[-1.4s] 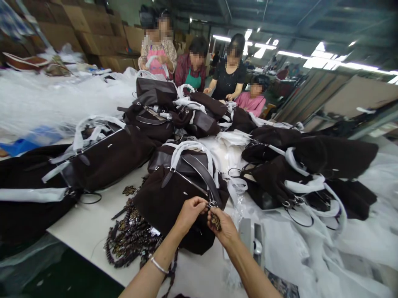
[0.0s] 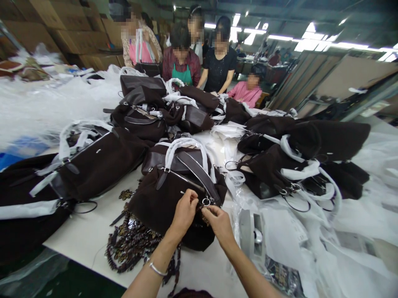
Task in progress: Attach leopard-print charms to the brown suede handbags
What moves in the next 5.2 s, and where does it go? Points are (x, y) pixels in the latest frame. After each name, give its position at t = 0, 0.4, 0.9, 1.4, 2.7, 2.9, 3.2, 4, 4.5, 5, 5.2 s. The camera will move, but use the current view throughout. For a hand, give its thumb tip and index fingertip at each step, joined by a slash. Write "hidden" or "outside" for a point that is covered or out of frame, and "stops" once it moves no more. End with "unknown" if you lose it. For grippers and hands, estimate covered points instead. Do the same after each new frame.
leopard-print charm with braided cord: (203, 215) (204, 213) (201, 213) (201, 211) (204, 208) (207, 209) (206, 206) (205, 217) (204, 224) (202, 221) (202, 220)
left hand: (196, 199)/(196, 199) (196, 189)/(193, 186) (200, 200)/(200, 194) (206, 200)/(205, 192) (208, 196)/(206, 193) (211, 192)/(208, 189) (211, 190)/(206, 184) (213, 198)/(211, 203) (214, 199)/(214, 203) (215, 196)/(213, 201) (214, 195)/(212, 201)
right hand: (204, 208)/(204, 210) (211, 200)/(208, 201) (208, 202)/(206, 204) (207, 200)/(207, 204) (239, 205)/(237, 206) (234, 191)/(234, 194) (212, 193)/(211, 195) (214, 199)/(216, 203) (217, 198)/(219, 200) (216, 199)/(215, 199) (219, 197)/(216, 196)

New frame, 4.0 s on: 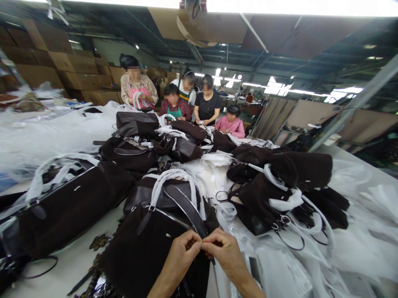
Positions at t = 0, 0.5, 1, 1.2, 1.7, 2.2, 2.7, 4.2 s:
brown suede handbag: (149, 248) (149, 248) (149, 248) (149, 248) (149, 248) (149, 248) (149, 248) (219, 153)
leopard-print charm with braided cord: (191, 272) (190, 283) (188, 279) (188, 277) (189, 277) hidden hidden (248, 163)
left hand: (201, 243)/(199, 251) (203, 244)/(202, 251) (203, 240)/(201, 248) (202, 239)/(200, 247) (204, 240)/(203, 246) (202, 245)/(202, 255) (203, 250)/(203, 260) (134, 198)/(129, 190)
right hand: (202, 245)/(205, 249) (205, 244)/(207, 246) (204, 244)/(203, 244) (207, 241)/(204, 241) (208, 240)/(204, 241) (205, 248)/(206, 247) (205, 251)/(205, 254) (256, 158)/(262, 153)

